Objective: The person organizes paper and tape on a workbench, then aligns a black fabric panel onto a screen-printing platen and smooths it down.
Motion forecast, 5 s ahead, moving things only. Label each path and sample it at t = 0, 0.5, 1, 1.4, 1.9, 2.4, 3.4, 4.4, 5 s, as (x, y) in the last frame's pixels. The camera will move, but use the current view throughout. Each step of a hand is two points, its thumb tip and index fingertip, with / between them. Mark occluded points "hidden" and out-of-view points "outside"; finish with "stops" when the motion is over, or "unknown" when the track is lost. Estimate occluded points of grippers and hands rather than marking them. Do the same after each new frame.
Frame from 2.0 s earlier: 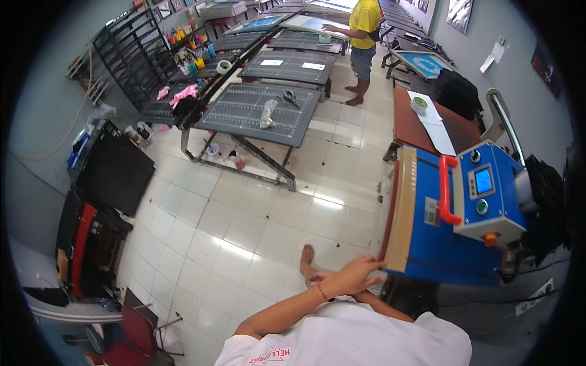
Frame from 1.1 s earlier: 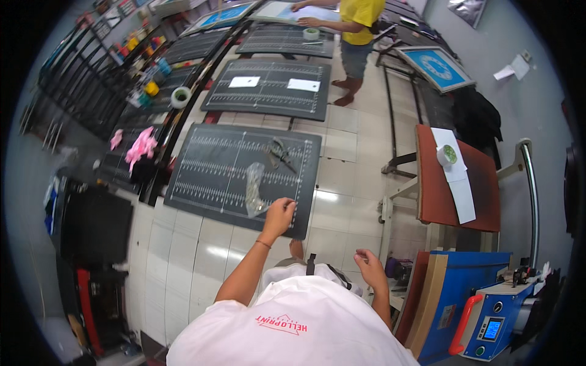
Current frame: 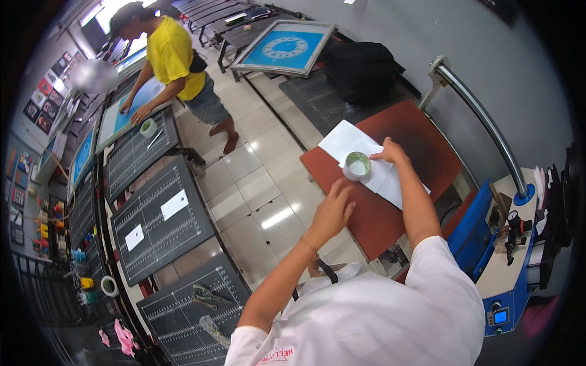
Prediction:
white paper sheets: (377, 169) (374, 162) (398, 147) (367, 96) (264, 184) (286, 237) (322, 323) outside outside
white tape roll with green core: (357, 167) (335, 154) (330, 113) (305, 109) (147, 314) (128, 314) (118, 309) stops
left hand: (352, 205)/(352, 188) (339, 171)/(334, 168) (331, 121)/(331, 118) (309, 124)/(305, 121) (156, 311)/(145, 316) (125, 315)/(128, 321) (305, 324)/(311, 321) outside outside
right hand: (372, 158)/(388, 143) (375, 153)/(382, 146) (424, 149)/(420, 146) (404, 93)/(392, 87) (271, 170)/(269, 161) (300, 234)/(302, 217) (354, 314)/(348, 311) outside outside

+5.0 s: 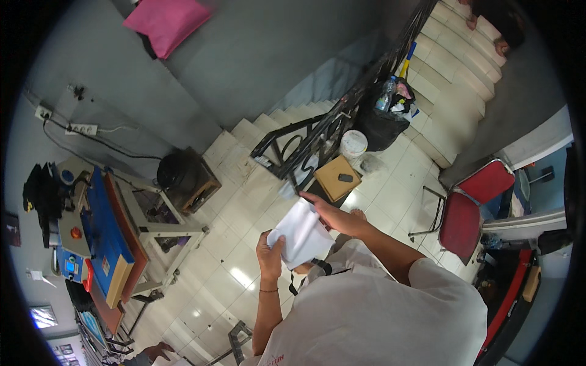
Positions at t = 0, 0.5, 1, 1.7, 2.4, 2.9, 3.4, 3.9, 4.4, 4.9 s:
white paper sheets: (300, 233) (393, 106) hidden hidden hidden hidden hidden hidden hidden hidden
left hand: (282, 237)/(277, 230) (334, 269)/(332, 269) (348, 274)/(348, 276) (383, 290)/(386, 290) unknown
right hand: (312, 212)/(305, 199) (402, 107)/(403, 101) (393, 123)/(390, 119) (358, 179)/(357, 170) (308, 252)/(303, 249) (269, 269)/(269, 265) (220, 298)/(220, 294) (191, 316)/(192, 312) outside outside

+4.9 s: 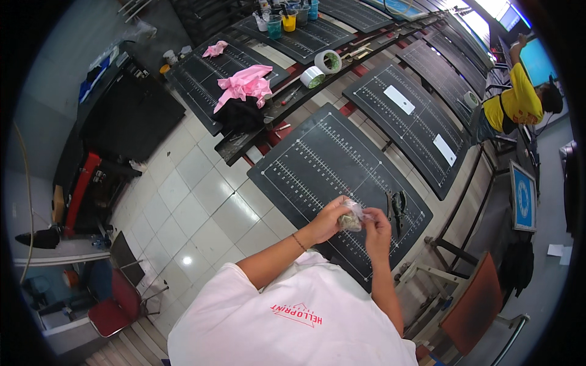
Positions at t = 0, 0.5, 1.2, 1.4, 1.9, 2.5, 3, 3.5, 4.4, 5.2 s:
clear plastic bag of small metal parts: (351, 216) (237, 143) (233, 145) (233, 145) (233, 145) (233, 145) hidden hidden hidden hidden
dark pliers and wrench: (396, 209) (396, 209) (392, 201) (386, 200) (343, 196) (292, 95) (281, 103) (281, 103) hidden hidden
left hand: (348, 206)/(355, 205) (270, 141)/(265, 136) (356, 203)/(355, 201) (369, 208)/(369, 208) (337, 191)/(339, 194) (285, 103)/(284, 100) (261, 98)/(246, 89) (238, 98)/(232, 101) (250, 102)/(242, 98) (253, 102)/(254, 98)
right hand: (368, 216)/(365, 210) (353, 234)/(353, 222) (384, 208)/(399, 209) (381, 209)/(392, 210) (350, 220)/(360, 205) (373, 255)/(373, 251) (377, 264)/(380, 260) (369, 265)/(375, 261) (371, 293)/(372, 293) (359, 297)/(360, 297)

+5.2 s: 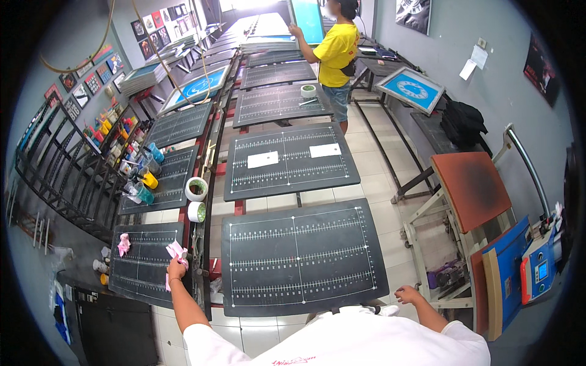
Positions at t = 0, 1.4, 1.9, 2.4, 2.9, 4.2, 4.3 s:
large pink rag: (176, 255) (174, 260) (173, 256) (176, 259) (178, 280) (179, 268) (179, 268)
black rag: (179, 276) (178, 277) (176, 280) (178, 287) (180, 292) (184, 284) (184, 284)
left hand: (182, 261)/(180, 258) (173, 250)/(163, 252) (177, 250)/(176, 254) (180, 254)/(178, 257) (180, 253)/(181, 267) (348, 238)/(349, 240) (363, 239)/(363, 241)
right hand: (394, 294)/(396, 293) (387, 292)/(387, 293) (383, 273)/(385, 269) (385, 276)/(386, 274) (384, 278)/(386, 278) (423, 184)/(422, 183) (426, 180)/(425, 178)

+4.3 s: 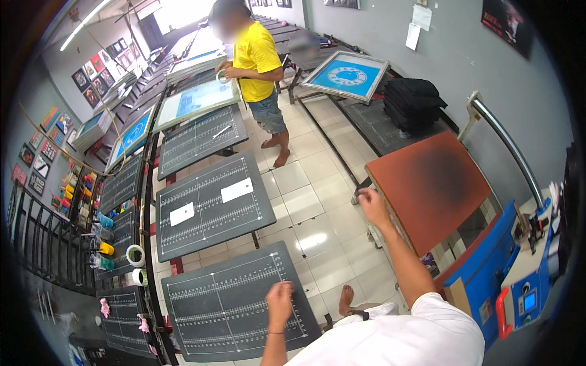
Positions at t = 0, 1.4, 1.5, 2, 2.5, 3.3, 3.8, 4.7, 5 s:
stack of black fabric panels: (414, 102) (398, 87) (371, 88) (307, 127) (271, 156) (243, 256) (239, 259) (188, 244) (233, 251)
left hand: (285, 287)/(287, 286) (323, 144)/(328, 149) (338, 140)/(345, 146) (294, 132)/(311, 125) (252, 168)/(267, 149) (250, 285)/(242, 294) (234, 244)/(236, 247) (183, 296)/(183, 293) (260, 290)/(261, 289)
right hand: (361, 198)/(362, 194) (404, 77)/(401, 78) (380, 84)/(377, 85) (321, 122)/(318, 111) (292, 153)/(279, 147) (248, 214)/(244, 210) (239, 237)/(236, 237) (185, 185)/(182, 186) (246, 202)/(245, 200)

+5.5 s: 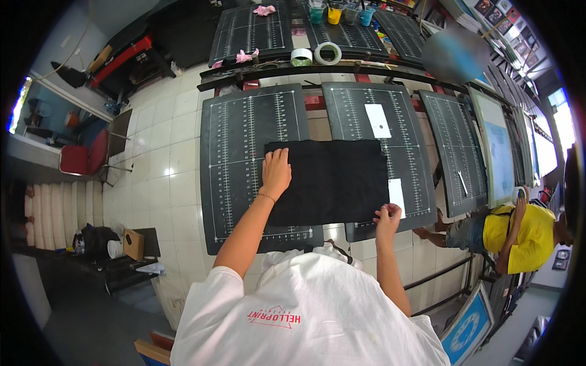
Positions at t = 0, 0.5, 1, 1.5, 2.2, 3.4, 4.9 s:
stack of black fabric panels: (327, 182) (330, 182) (331, 182) (331, 182) (339, 178) (336, 181) (439, 303)
left hand: (288, 164)/(286, 153) (284, 169)/(281, 160) (283, 162)/(277, 160) (282, 160)/(277, 157) (313, 197)/(308, 190) (344, 227)/(344, 225) (310, 75)/(312, 68)
right hand: (383, 207)/(387, 205) (324, 198)/(324, 196) (313, 212)/(314, 210) (315, 218)/(315, 216) (318, 200)/(313, 204) (347, 219)/(346, 213) (456, 354)/(470, 333)

